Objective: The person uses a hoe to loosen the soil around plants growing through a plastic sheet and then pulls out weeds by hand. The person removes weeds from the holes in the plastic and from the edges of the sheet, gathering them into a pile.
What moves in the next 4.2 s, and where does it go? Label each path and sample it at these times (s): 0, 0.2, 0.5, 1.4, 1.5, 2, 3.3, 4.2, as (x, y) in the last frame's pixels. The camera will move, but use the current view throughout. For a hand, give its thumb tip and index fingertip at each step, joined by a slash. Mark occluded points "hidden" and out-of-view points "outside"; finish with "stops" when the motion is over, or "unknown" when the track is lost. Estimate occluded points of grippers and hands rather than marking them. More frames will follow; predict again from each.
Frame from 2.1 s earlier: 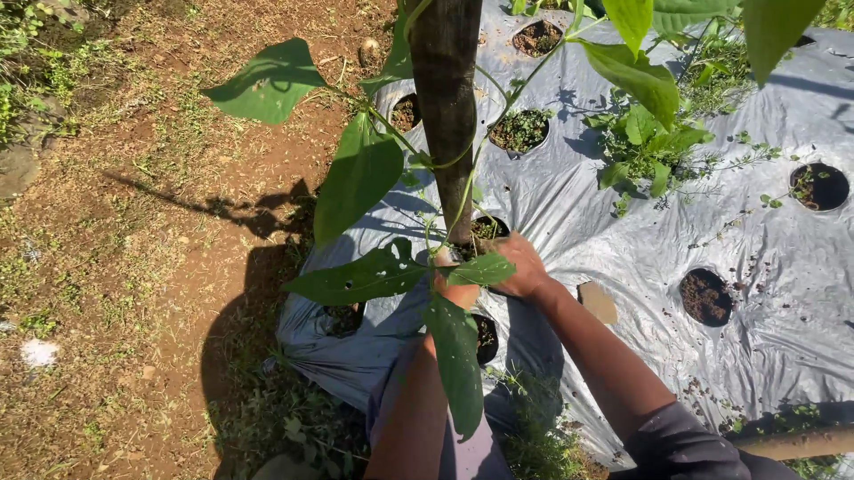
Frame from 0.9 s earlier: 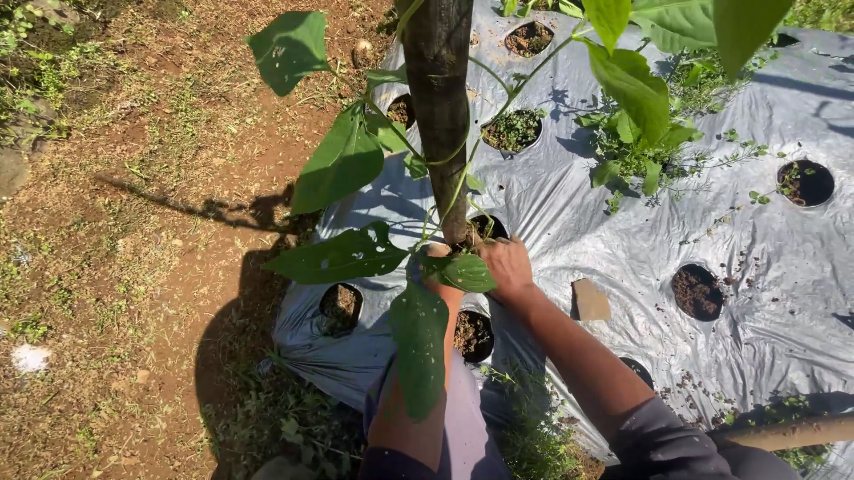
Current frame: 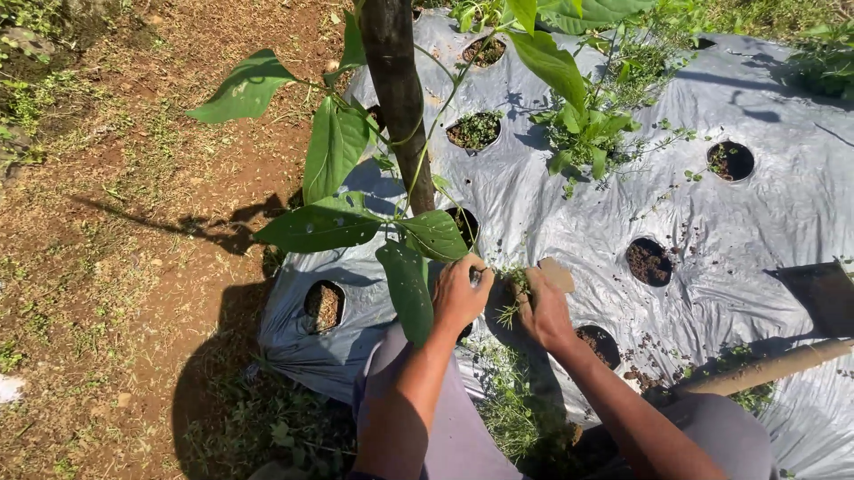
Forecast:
hoe with wooden handle: (801, 357) (801, 357) (801, 357) (801, 357) (801, 357) (801, 357) outside outside
small wispy weed clump with soil: (512, 289) (546, 341) (542, 339) (546, 349) (539, 376) hidden hidden hidden
left hand: (489, 273)/(483, 271) (525, 311)/(517, 302) (544, 344)/(532, 329) (523, 344)/(529, 333) (534, 353)/(536, 334) (583, 407)/(591, 387) outside (666, 473)/(683, 438)
right hand: (531, 306)/(528, 274) (559, 355)/(561, 319) (553, 353)/(556, 329) (549, 377)/(553, 343) (550, 389)/(551, 350) (611, 450)/(616, 425) outside (722, 439)/(758, 427)

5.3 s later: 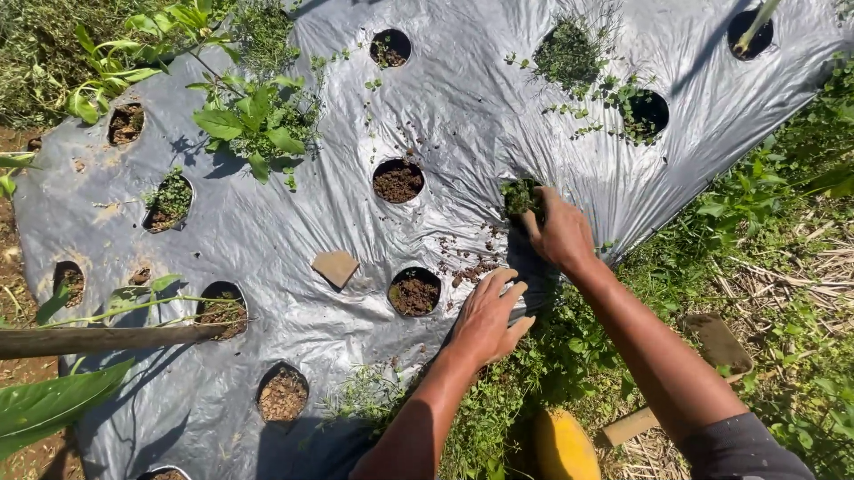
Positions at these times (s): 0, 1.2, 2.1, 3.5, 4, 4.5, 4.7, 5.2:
small-leaved weed clump: (520, 200) (557, 266) (541, 322) hidden hidden hidden hidden hidden
loose bundle of green weeds: (483, 411) (483, 411) (483, 411) (483, 411) (496, 420) (491, 446) (503, 456) (510, 478)
left hand: (528, 319)/(524, 288) (520, 331)/(520, 300) (506, 337)/(511, 290) (496, 363)/(501, 322) (483, 377)/(503, 333) (471, 405)/(489, 353) (477, 408)/(499, 356) (490, 413)/(509, 384)
right hand: (529, 211)/(534, 196) (551, 290)/(560, 302) (535, 181)/(534, 186) (555, 362)/(535, 339) (524, 384)/(518, 348) (493, 469)/(489, 462) (542, 475)/(539, 450) (560, 413)/(557, 397)

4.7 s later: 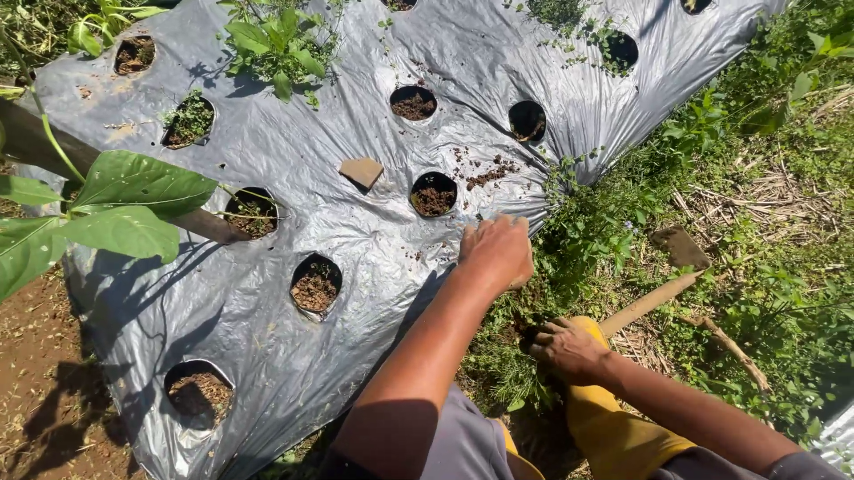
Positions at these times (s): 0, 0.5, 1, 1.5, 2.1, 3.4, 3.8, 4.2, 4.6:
loose bundle of green weeds: (510, 363) (526, 354) (526, 354) (526, 354) (526, 354) (519, 366) stops
left hand: (506, 266)/(519, 229) (515, 273)/(528, 255) (513, 290)/(521, 278) (488, 310)/(480, 296) (498, 338)/(483, 322) (459, 319)/(455, 321) (460, 333)/(456, 333) stops
right hand: (545, 376)/(540, 359) (565, 296)/(560, 289) (526, 287)/(544, 283) (502, 291)/(501, 294) (510, 315)/(523, 320) (538, 351)/(536, 349) (488, 298)/(505, 288) (495, 294)/(505, 304) (520, 336)/(532, 330)

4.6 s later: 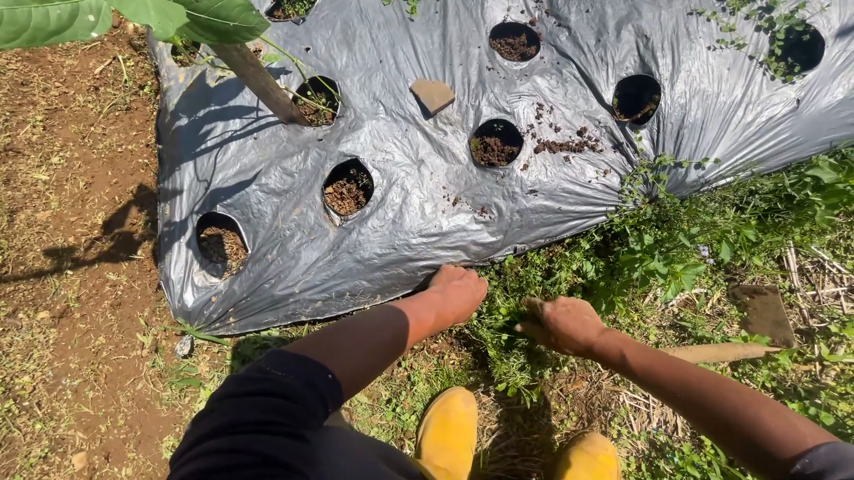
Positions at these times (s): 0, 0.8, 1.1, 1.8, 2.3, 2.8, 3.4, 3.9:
left hand: (472, 297)/(469, 297) (472, 298)/(470, 299) (473, 298)/(469, 298) (471, 269)/(470, 267) (467, 264)/(472, 267) (467, 255)/(476, 263) (462, 253)/(472, 246) (447, 243)/(479, 236)
right hand: (525, 325)/(541, 325) (520, 298)/(532, 306) (512, 341)/(525, 333) (520, 276)/(531, 285) (527, 357)/(542, 367) (507, 289)/(526, 280) (478, 289)/(501, 287) (494, 297)/(503, 299)

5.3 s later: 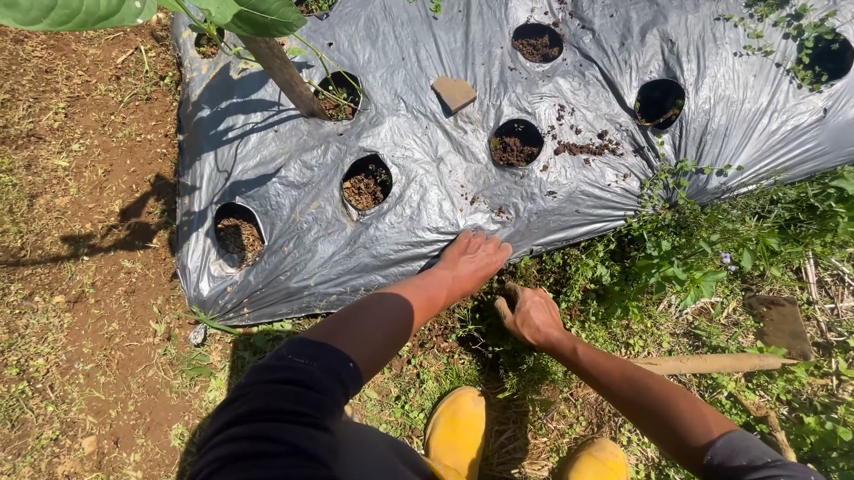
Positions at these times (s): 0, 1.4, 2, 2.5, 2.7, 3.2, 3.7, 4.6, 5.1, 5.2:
left hand: (470, 242)/(468, 238) (454, 345)/(483, 327) (471, 373)/(482, 348) (464, 374)/(471, 362) (460, 373)/(476, 355) (461, 371)/(466, 355) (479, 335)/(492, 321) (480, 330)/(494, 312) (483, 331)/(492, 318) (480, 334)/(489, 320)
right hand: (497, 300)/(506, 297) (513, 307)/(528, 295) (512, 312)/(523, 316) (518, 326)/(527, 309) (514, 319)/(513, 298) (516, 331)/(525, 339) (538, 302)/(562, 295) (550, 365)/(563, 374) (528, 325)/(538, 321) (531, 344)/(541, 340)

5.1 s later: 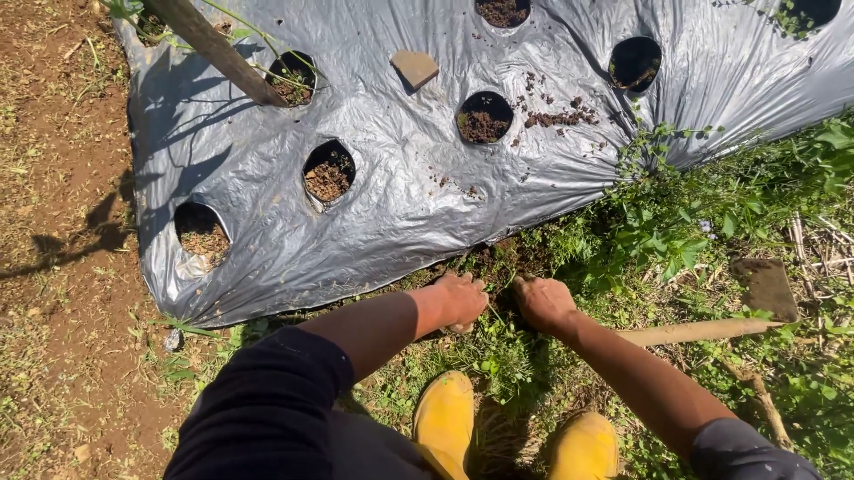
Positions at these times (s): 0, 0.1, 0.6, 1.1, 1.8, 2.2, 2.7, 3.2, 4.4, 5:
left hand: (467, 318)/(476, 303) (464, 320)/(474, 305) (458, 322)/(467, 305) (459, 309)/(464, 300) (459, 311)/(458, 305) (468, 313)/(468, 299) (466, 310)/(466, 300) (454, 320)/(460, 302) (494, 290)/(505, 274) (495, 286)/(504, 272)
right hand: (518, 304)/(528, 300) (521, 323)/(532, 319) (509, 286)/(513, 281) (494, 294)/(497, 287) (506, 277)/(520, 279) (489, 275)/(504, 274) (491, 277)/(505, 274) (475, 282)/(487, 280) (552, 233)/(564, 237) (553, 289)/(561, 296)

